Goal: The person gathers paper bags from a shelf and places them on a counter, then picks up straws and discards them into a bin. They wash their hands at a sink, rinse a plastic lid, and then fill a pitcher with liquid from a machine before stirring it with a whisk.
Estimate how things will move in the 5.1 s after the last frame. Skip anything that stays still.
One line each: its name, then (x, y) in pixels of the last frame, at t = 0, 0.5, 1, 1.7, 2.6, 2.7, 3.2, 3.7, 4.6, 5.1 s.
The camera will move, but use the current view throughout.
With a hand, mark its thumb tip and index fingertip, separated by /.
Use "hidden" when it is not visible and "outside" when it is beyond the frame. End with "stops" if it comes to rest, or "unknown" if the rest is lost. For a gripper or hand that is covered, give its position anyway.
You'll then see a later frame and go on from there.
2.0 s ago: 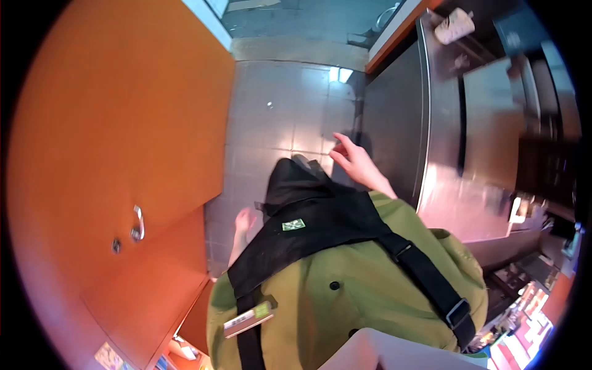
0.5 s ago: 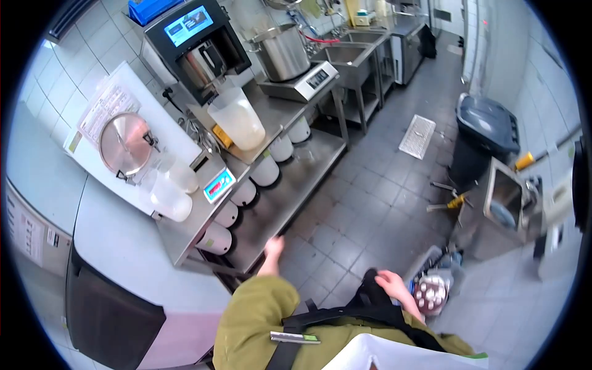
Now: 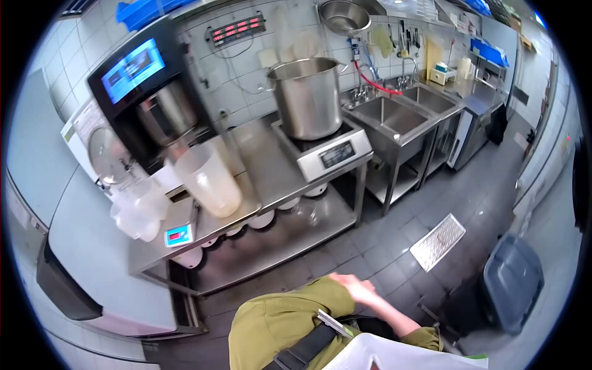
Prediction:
left hand: (362, 286)/(360, 286) (487, 171)/(487, 172) (485, 134)/(485, 134) (514, 115)/(514, 115) (523, 105)/(523, 106) (520, 104)/(520, 105) (519, 112)/(519, 113) (521, 125)/(522, 126) (524, 127)/(524, 128) (532, 130)/(532, 131)
right hand: (334, 278)/(332, 277) (487, 144)/(486, 143) (501, 112)/(499, 112) (518, 99)/(518, 95) (523, 93)/(522, 92) (522, 93)/(522, 93) (524, 100)/(523, 101) (543, 125)/(543, 128) (539, 131)/(540, 132) (537, 137)/(539, 140)

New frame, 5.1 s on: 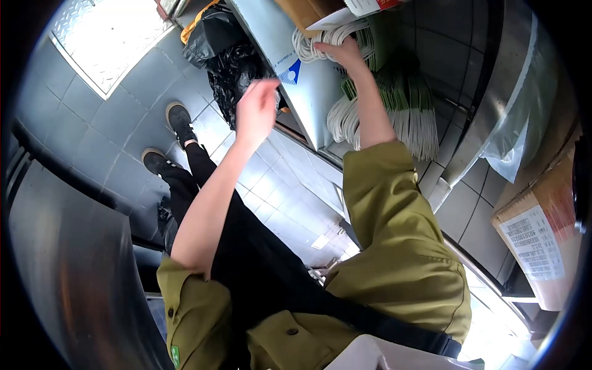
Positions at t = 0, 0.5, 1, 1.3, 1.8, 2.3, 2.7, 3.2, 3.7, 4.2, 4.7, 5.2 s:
bundle of kiwi-print paper bags: (340, 43) (359, 36) (332, 51) (317, 127) (260, 194) (233, 238) (266, 245) (248, 242) (237, 247) (222, 256) (204, 313) (236, 340)
thick bundle of dark flower-logo paper bags: (416, 109) (416, 109) (416, 109) (416, 109) (416, 109) (416, 109) (413, 102) (405, 110) (412, 112) (386, 79) (282, 155) (273, 303)
left hand: (268, 93)/(271, 84) (341, 50)/(331, 38) (326, 106)/(338, 93) (328, 262)/(351, 222) (320, 327)/(354, 280) (277, 348)/(313, 310) (286, 342)/(302, 327) (289, 326)/(307, 305) (285, 321)/(305, 300) (268, 326)/(291, 293) (240, 363)/(268, 315) (257, 366)/(269, 303)
right hand: (316, 45)/(329, 33) (350, 44)/(349, 39) (348, 107)/(351, 100) (365, 274)/(368, 196) (383, 297)/(334, 274) (412, 125)/(425, 125) (404, 125)/(410, 131) (390, 154)/(402, 150) (397, 153)/(404, 156) (396, 149)/(405, 152) (360, 231)/(362, 226) (307, 340)/(302, 318)

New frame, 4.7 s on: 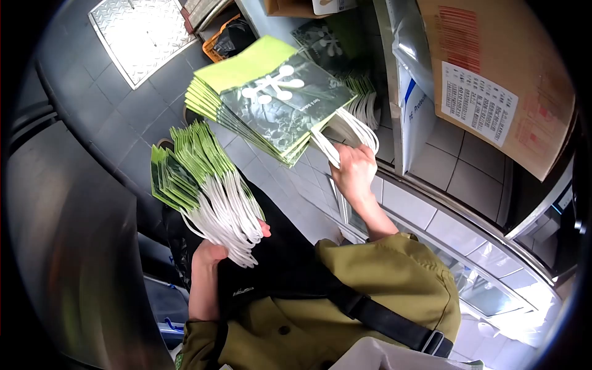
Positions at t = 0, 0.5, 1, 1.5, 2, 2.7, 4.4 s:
bundle of kiwi-print paper bags: (202, 180) (221, 220) (194, 161) (192, 171) (200, 170) (206, 185) (156, 192)
thick bundle of dark flower-logo paper bags: (276, 100) (268, 176) (274, 164) (264, 158) (266, 163) (272, 202) (172, 237)
single dark flower-logo paper bag: (324, 42) (324, 42) (324, 42) (316, 47) (382, 86) hidden hidden
left hand: (220, 255)/(257, 217) (237, 261)/(259, 212) (234, 253)/(238, 240) (255, 266)/(262, 263) (255, 266)/(260, 256) (235, 249)/(234, 247) (96, 213)/(107, 216)
right hand: (338, 157)/(338, 150) (291, 234)/(287, 208) (265, 294)/(265, 286) (292, 72)/(296, 78) (383, 106)/(383, 106) (308, 194)/(302, 197) (93, 225)/(109, 213)

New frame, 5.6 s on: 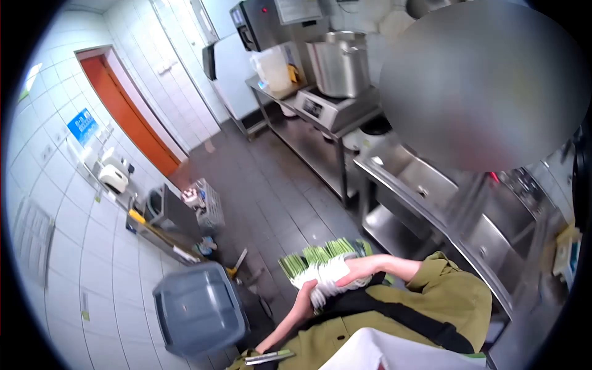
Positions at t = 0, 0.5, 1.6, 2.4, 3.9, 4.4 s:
bundle of kiwi-print paper bags: (305, 270) (203, 164) (159, 127) (119, 162) (68, 243) (59, 257)
thick bundle of dark flower-logo paper bags: (342, 259) (229, 165) (168, 121) (125, 161) (75, 246) (66, 250)
left hand: (315, 281)/(325, 276) (215, 160)/(222, 160) (164, 121)/(164, 121) (121, 155)/(121, 156) (68, 241)/(68, 242) (58, 257)/(59, 258)
right hand: (339, 286)/(327, 278) (216, 154)/(218, 157) (165, 119)/(166, 121) (122, 156)/(122, 158) (67, 237)/(68, 240) (54, 238)/(55, 240)

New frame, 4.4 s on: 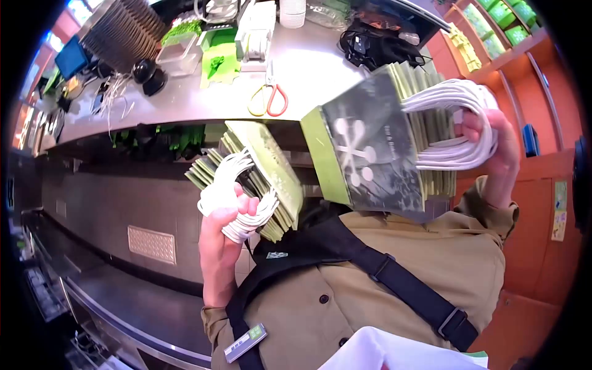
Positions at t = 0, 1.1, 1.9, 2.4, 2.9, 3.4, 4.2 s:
bundle of kiwi-print paper bags: (252, 180) (215, 183) (206, 214) (212, 183) (214, 148) (220, 133) (228, 138)
thick bundle of dark flower-logo paper bags: (379, 143) (325, 60) (328, 64) stops
left hand: (229, 210)/(238, 189) (181, 200)/(186, 193) (198, 279)/(202, 275) (189, 237)/(185, 234) (210, 187)/(209, 184) (223, 143)/(218, 143) (215, 138)/(212, 136)
right hand: (485, 113)/(464, 100) (338, 126)/(334, 112) (248, 171)/(236, 182) (246, 156)/(240, 159) (222, 122)/(223, 121) (230, 114)/(240, 103) (277, 125)/(277, 122)

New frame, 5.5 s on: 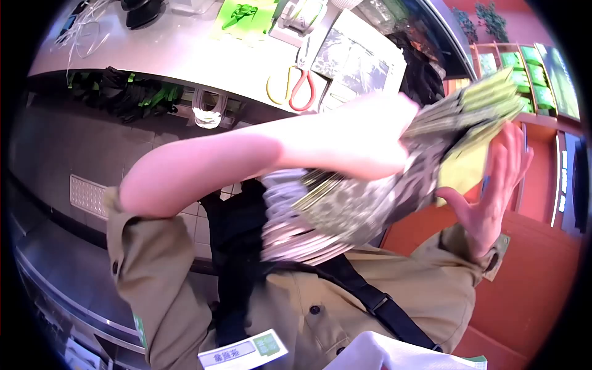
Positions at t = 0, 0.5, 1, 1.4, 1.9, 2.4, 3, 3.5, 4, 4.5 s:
thick bundle of dark flower-logo paper bags: (402, 171) (254, 235) (199, 178) (198, 180) (190, 138) (199, 113) hidden hidden hidden hidden
small stack of dark flower-logo paper bags: (359, 63) (359, 63) (359, 63) (359, 63) (359, 63) (359, 63) (359, 63) (359, 63) (364, 68) (377, 89)
left hand: (411, 159)/(401, 132) (179, 174)/(195, 190) (135, 175)/(158, 157) (144, 142)/(158, 141) (155, 86)/(169, 90) (160, 108)/(160, 100) (180, 88)/(182, 82) (183, 80)/(186, 77) (277, 113)/(285, 106) (365, 65)/(347, 64)
right hand: (443, 179)/(495, 131) (246, 214)/(251, 210) (216, 144)/(220, 145) (223, 149)/(226, 154) (226, 114)/(225, 115) (247, 79)/(253, 75) (214, 110)/(218, 105) (330, 111)/(332, 114) (375, 120)/(380, 123) (404, 111)/(399, 118)

